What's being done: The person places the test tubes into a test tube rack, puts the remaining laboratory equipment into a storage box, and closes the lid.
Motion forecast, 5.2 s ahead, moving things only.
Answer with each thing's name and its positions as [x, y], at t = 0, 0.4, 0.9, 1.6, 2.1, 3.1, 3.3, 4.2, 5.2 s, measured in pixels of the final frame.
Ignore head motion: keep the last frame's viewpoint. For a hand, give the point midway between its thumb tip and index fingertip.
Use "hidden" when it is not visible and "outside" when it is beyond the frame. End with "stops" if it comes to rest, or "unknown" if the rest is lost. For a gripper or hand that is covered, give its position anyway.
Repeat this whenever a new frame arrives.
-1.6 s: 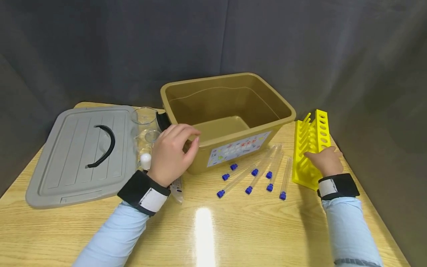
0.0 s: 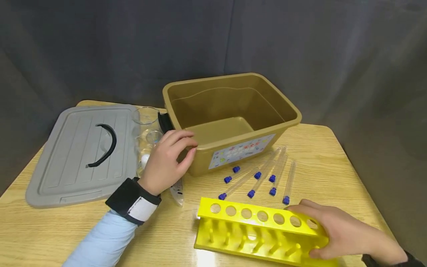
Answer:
yellow test tube rack: [264, 231] [246, 225] [241, 215] [239, 209] stops
clear test tube with blue cap: [290, 182] [290, 182] [290, 182] [291, 176] [301, 177] [228, 164] [212, 168] [199, 185] [198, 190]
left hand: [197, 148] [191, 177] [195, 196] [193, 194] stops
right hand: [294, 226] [275, 219] [268, 209] [288, 190] [295, 175] [236, 148] [218, 153] [200, 170] [200, 177]

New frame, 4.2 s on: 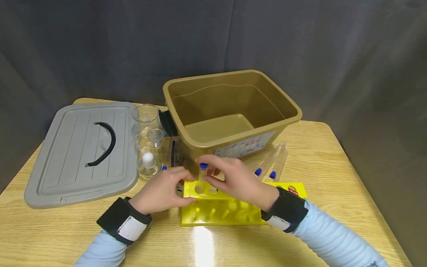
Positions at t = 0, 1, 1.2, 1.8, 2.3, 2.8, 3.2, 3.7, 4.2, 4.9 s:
clear test tube with blue cap: [281, 171] [281, 171] [281, 171] [281, 171] [290, 174] [320, 154] [339, 140] [317, 140] [266, 151] [222, 170]
left hand: [196, 189] [197, 189] [196, 189] [188, 169] [181, 164] [193, 178] [199, 188] stops
right hand: [202, 168] [202, 175] [213, 166] [281, 171] [286, 175] [313, 152] [345, 133] [326, 131] [277, 136] [225, 159]

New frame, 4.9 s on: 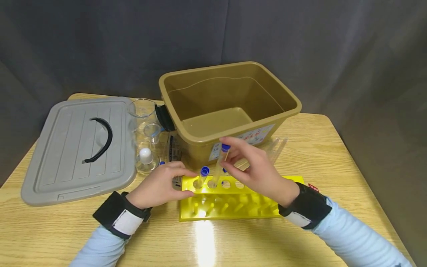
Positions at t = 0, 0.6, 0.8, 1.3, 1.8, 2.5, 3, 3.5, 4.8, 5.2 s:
clear test tube with blue cap: [220, 165] [214, 178] stops
clear test tube with blue cap: [279, 151] [279, 151] [279, 151] [279, 151] [277, 154] [282, 156] [290, 155] [310, 142] [252, 155] [237, 162]
right hand: [223, 154] [217, 165] [214, 167] [215, 168] [277, 152] [272, 168] [285, 155] [311, 130] [262, 136] [243, 147]

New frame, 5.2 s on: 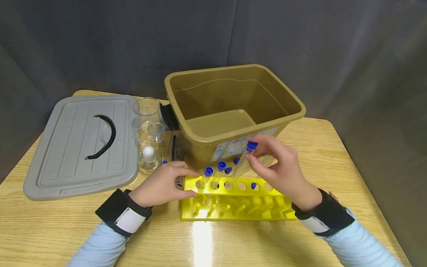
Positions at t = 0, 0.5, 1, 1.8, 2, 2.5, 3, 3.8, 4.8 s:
clear test tube with blue cap: [241, 164] [232, 178] [230, 181] [228, 187] stops
clear test tube with blue cap: [266, 168] [266, 168] [266, 168] [266, 168] [266, 168] [265, 169] [279, 170] [309, 149] [322, 140]
right hand: [247, 149] [236, 163] [234, 168] [256, 147] [268, 156] [266, 169] [272, 174] [303, 145] [332, 129]

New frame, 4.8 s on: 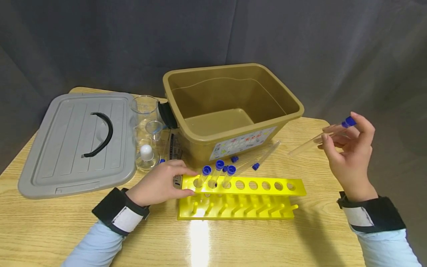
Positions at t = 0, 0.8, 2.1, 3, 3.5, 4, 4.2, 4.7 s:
clear test tube with blue cap: [320, 138] [278, 157] [245, 180] [242, 186] stops
clear test tube with blue cap: [268, 154] [268, 154] [268, 154] [268, 154] [267, 154] [276, 160] [278, 161] [299, 146]
right hand: [329, 127] [289, 147] [250, 172] [248, 166] [267, 159] [269, 166] [271, 164] [297, 143]

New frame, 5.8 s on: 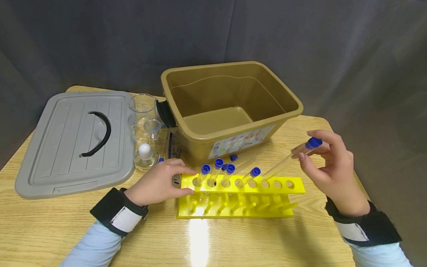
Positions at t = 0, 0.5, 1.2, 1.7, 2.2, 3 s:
clear test tube with blue cap: [289, 159] [274, 165] [260, 175] [256, 179] [254, 182] [255, 186]
right hand: [300, 144] [282, 148] [267, 160] [262, 166] [259, 170] [255, 150]

